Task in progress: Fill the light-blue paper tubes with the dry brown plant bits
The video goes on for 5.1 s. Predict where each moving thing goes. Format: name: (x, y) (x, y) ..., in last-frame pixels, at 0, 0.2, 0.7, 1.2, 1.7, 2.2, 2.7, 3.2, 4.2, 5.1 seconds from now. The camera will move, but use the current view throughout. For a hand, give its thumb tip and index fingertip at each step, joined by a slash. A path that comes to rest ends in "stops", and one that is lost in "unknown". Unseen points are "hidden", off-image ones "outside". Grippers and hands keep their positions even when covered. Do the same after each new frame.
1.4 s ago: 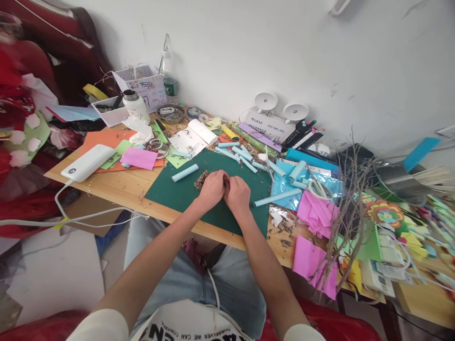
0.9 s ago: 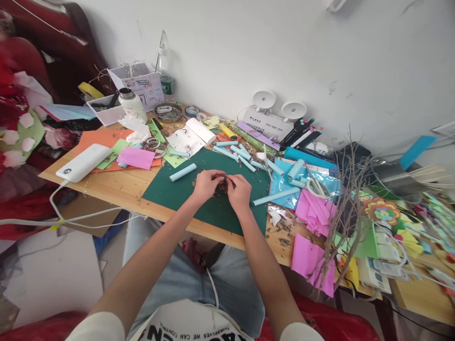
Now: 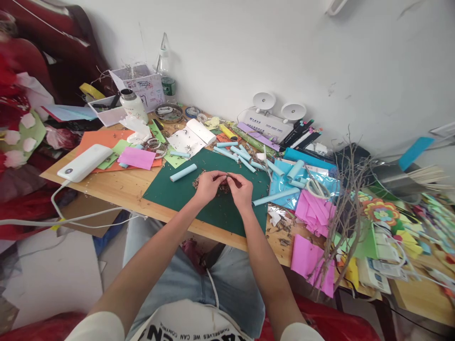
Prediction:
left hand: (225, 177)/(227, 178) (223, 179)/(227, 177) (222, 179)/(224, 182) (226, 176)/(229, 177) (223, 177)/(227, 178) (223, 179)/(224, 181) (222, 179)/(224, 182) (213, 180)/(221, 182) (218, 183)/(220, 187) (223, 180)/(225, 181)

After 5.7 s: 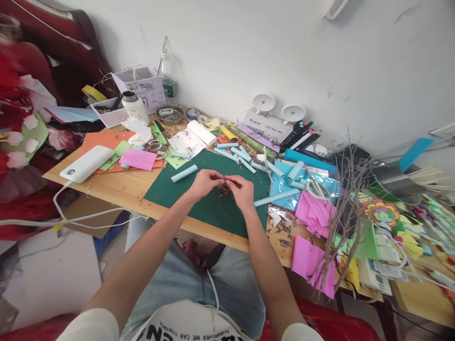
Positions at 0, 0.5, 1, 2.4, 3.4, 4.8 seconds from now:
right hand: (228, 180)/(224, 178) (226, 182)/(223, 181) (227, 180)/(225, 180) (231, 178)/(229, 180) (229, 180)/(223, 180) (237, 182)/(232, 180)

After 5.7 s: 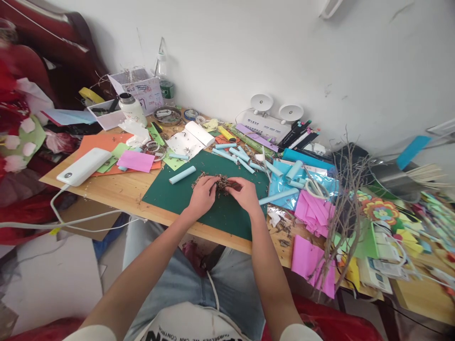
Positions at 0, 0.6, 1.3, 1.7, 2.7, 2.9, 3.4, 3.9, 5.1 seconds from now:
left hand: (215, 184)/(220, 179) (218, 180)/(221, 183) (224, 181)/(222, 181) (225, 183)/(225, 181) (223, 183)/(222, 181) (223, 183)/(223, 181) (224, 185)/(224, 181) (222, 183)/(220, 180) (222, 182)/(219, 181)

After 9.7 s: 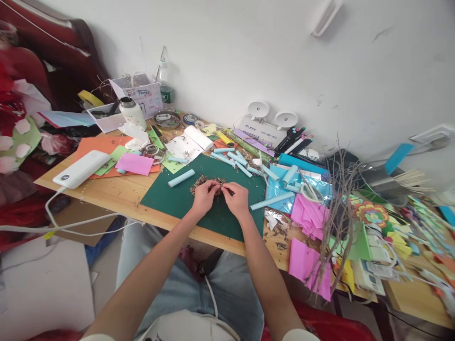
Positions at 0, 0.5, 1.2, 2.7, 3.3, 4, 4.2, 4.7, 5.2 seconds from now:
right hand: (224, 187)/(220, 188) (230, 185)/(227, 181) (223, 186)/(219, 184) (224, 185)/(220, 187) (226, 186)/(221, 187) (224, 185)/(223, 185) (223, 186)/(220, 183) (227, 188)/(222, 188) (229, 189)/(225, 185)

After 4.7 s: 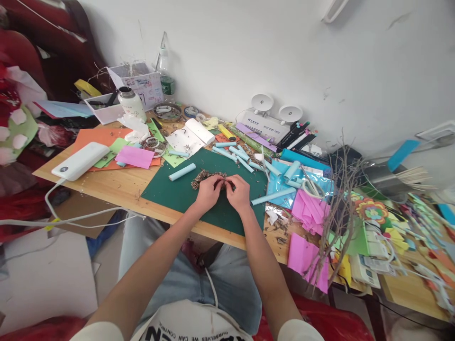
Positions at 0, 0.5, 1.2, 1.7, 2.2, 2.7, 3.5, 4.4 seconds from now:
left hand: (221, 182)/(225, 181) (214, 182)/(222, 178) (224, 184)/(227, 175) (223, 180)/(226, 179) (229, 179)/(227, 176) (224, 183)/(226, 176) (226, 179)/(226, 172) (227, 182)/(227, 178)
right hand: (228, 182)/(223, 183) (230, 183)/(225, 179) stops

